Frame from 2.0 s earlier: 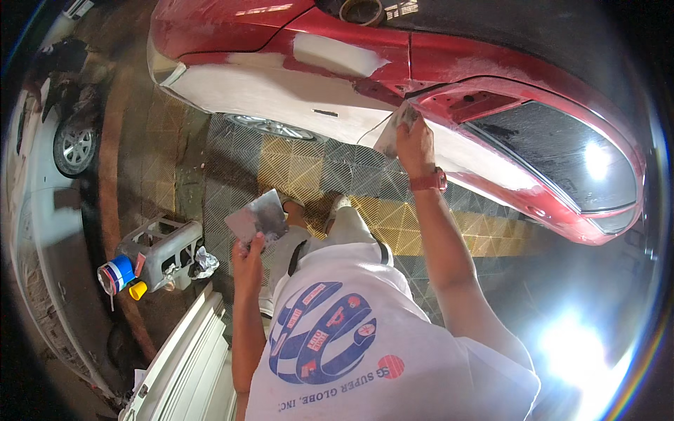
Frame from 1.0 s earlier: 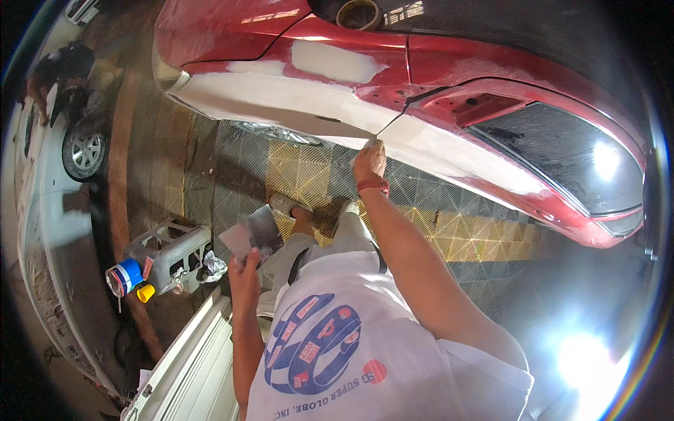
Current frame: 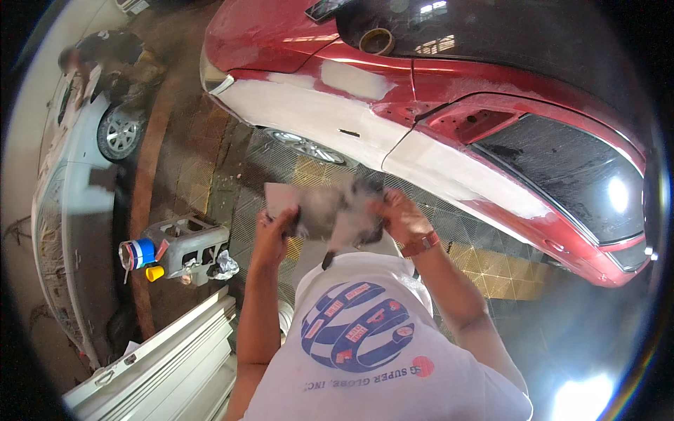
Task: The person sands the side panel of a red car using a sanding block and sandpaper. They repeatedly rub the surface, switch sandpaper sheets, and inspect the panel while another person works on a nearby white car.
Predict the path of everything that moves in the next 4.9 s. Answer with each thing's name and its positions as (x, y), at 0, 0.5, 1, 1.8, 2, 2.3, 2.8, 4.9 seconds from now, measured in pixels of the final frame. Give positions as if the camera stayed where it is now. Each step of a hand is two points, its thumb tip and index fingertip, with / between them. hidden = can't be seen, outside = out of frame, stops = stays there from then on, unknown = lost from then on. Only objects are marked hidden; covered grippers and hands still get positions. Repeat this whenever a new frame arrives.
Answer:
metal putty spreader with pink filler: (295, 208) (279, 230) (249, 285) (188, 286) (208, 273) (204, 248) (200, 208) (207, 191)
smudged metal putty spreader: (358, 214) (352, 211) (268, 267) (185, 297) (286, 237) (349, 181) (348, 156) (227, 192)
left hand: (289, 206)/(288, 200) (281, 243)/(280, 237) (251, 292)/(258, 286) (194, 293)/(194, 285) (206, 283)/(208, 278) (201, 255)/(201, 249) (195, 214)/(193, 211) (202, 204)/(209, 196)
right hand: (368, 206)/(357, 197) (355, 224)/(349, 211) (265, 265)/(273, 248) (201, 301)/(182, 295) (290, 237)/(288, 229) (357, 180)/(369, 178) (355, 152)/(371, 154) (312, 154)/(309, 153)

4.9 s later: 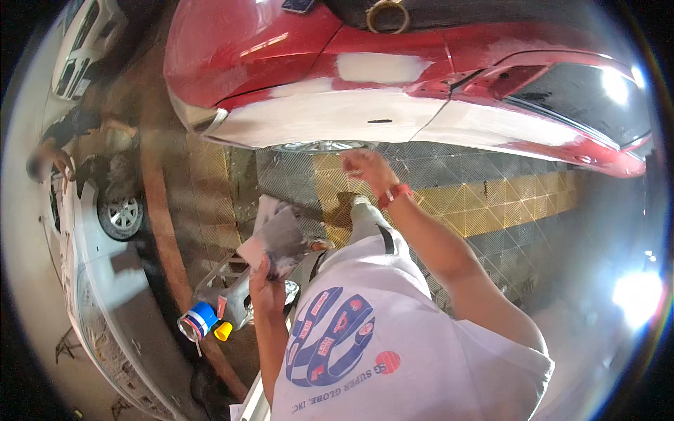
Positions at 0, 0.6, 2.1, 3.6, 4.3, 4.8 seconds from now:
metal putty spreader with pink filler: (260, 240) (281, 242) (287, 252) (272, 245) stops
smudged metal putty spreader: (282, 232) (421, 128) (385, 115) (294, 242) stops
left hand: (263, 257)/(264, 242) (270, 255)/(274, 245) (278, 265)/(280, 254) (273, 263)/(275, 250) stops
right hand: (353, 153)/(346, 152) (428, 131)/(425, 117) (398, 111)/(386, 103) (373, 117)/(370, 114) (380, 115)/(377, 116) (369, 139)/(374, 140)

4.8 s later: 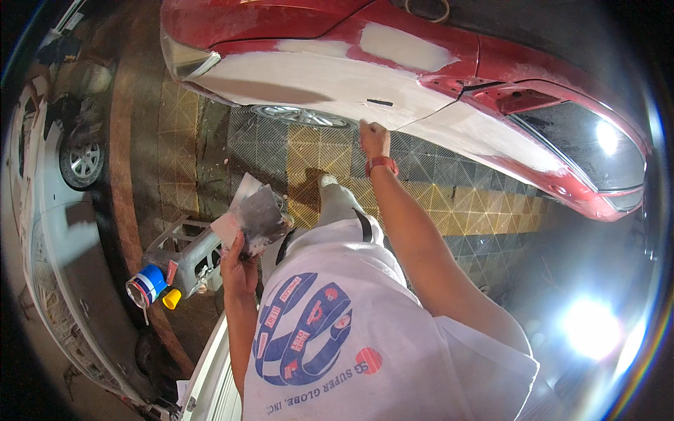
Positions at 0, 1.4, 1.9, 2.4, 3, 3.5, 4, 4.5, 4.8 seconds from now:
metal putty spreader with pink filler: (235, 215) (242, 205) (203, 207) (259, 234) (279, 285) (297, 288) (442, 237) (506, 228) (507, 242)
smudged metal putty spreader: (260, 215) (267, 205) (272, 195) (306, 210) (335, 282) (363, 298) (468, 229) (508, 224) (509, 238)
left hand: (237, 233)/(238, 222) (232, 232)/(238, 211) (210, 223)/(202, 213) (255, 253)/(254, 244) (288, 302)/(272, 280) (304, 296)/(293, 282) (445, 252)/(434, 237) (420, 141)/(413, 139) (417, 125)/(412, 125)
right hand: (358, 122)/(362, 124) (270, 193)/(264, 188) (292, 227)/(275, 200) (310, 208)/(317, 189) (333, 294)/(336, 272) (370, 306)/(363, 290) (471, 237)/(462, 234) (512, 235)/(508, 237) (514, 247)/(509, 255)

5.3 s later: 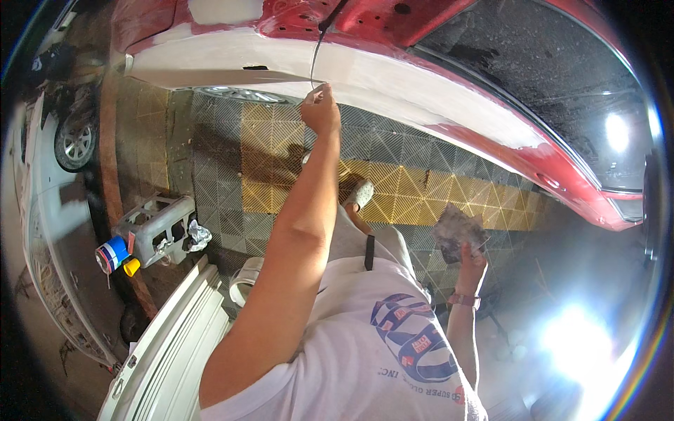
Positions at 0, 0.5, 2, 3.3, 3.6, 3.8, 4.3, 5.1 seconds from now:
metal putty spreader with pink filler: (459, 233) (459, 235) (313, 256) (392, 287) (441, 280) (428, 273) (387, 184) (358, 190)
smudged metal putty spreader: (462, 227) (462, 229) (372, 268) (441, 302) (454, 271) (470, 253) (490, 180) (492, 161)
left hand: (326, 85)/(324, 88) (317, 97)/(321, 101) (310, 274)/(303, 252) (389, 298)/(384, 288) (442, 293)/(429, 282) (432, 283)/(418, 276) (389, 192)/(379, 191) (363, 198)/(348, 194)
right hand: (466, 241)/(461, 251) (464, 244)/(463, 259) (392, 263)/(401, 250) (432, 314)/(437, 302) (451, 278)/(451, 266) (475, 252)/(478, 246) (495, 183)/(495, 181) (495, 165)/(495, 163)

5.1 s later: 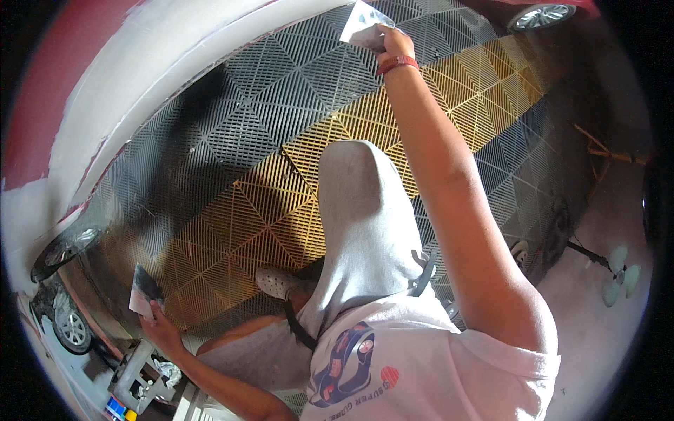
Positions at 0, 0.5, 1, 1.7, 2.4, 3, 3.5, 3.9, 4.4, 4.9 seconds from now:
metal putty spreader with pink filler: (145, 293) (143, 296) (145, 283) (144, 244) (155, 242) (158, 248) (166, 256) (148, 249) (149, 223) (161, 217)
smudged metal putty spreader: (365, 27) (333, 39) (268, 63) (183, 118) (134, 172) (141, 161) (113, 187) (172, 177) (160, 230) (364, 46)
left hand: (150, 302)/(143, 304) (149, 308)/(143, 307) (151, 296)/(146, 297) (150, 258)/(150, 251) (158, 254)/(156, 243) (163, 263)/(158, 249) (170, 270)/(172, 268) (153, 259)/(150, 250) (145, 231)/(151, 223) (160, 227)/(157, 221)
right hand: (376, 27)/(377, 28) (346, 31)/(348, 28) (280, 56)/(286, 49) (188, 112)/(197, 98) (137, 167)/(141, 151) (142, 157)/(146, 144) (113, 186)/(116, 172) (166, 175)/(168, 162) (174, 237)/(152, 225) (367, 45)/(370, 39)

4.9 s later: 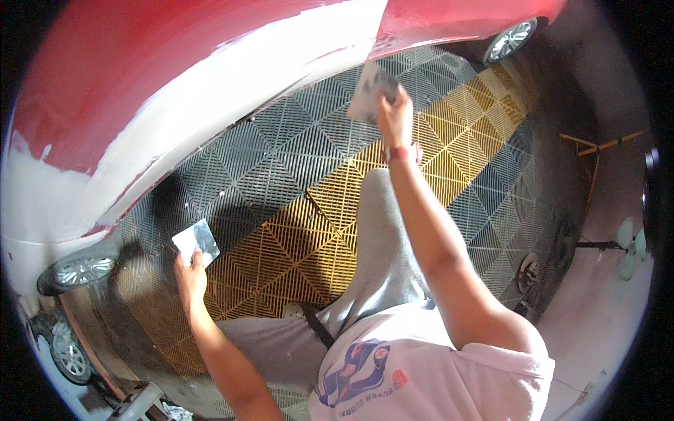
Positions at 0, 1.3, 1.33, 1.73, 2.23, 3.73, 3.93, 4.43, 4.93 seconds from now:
metal putty spreader with pink filler: (196, 243) (193, 252) (193, 252) (194, 250) (199, 246) outside hidden hidden hidden
smudged metal putty spreader: (373, 94) (374, 71) (373, 70) (379, 53) (401, 26) outside hidden hidden hidden
left hand: (195, 251)/(190, 247) (195, 261)/(190, 259) (195, 260)/(190, 258) (196, 258)/(190, 255) (200, 252)/(195, 249) outside unknown
right hand: (375, 93)/(376, 88) (376, 77)/(377, 68) (377, 77)/(378, 68) (387, 63)/(382, 52) (407, 28)/(410, 15) outside/(163, 416) unknown

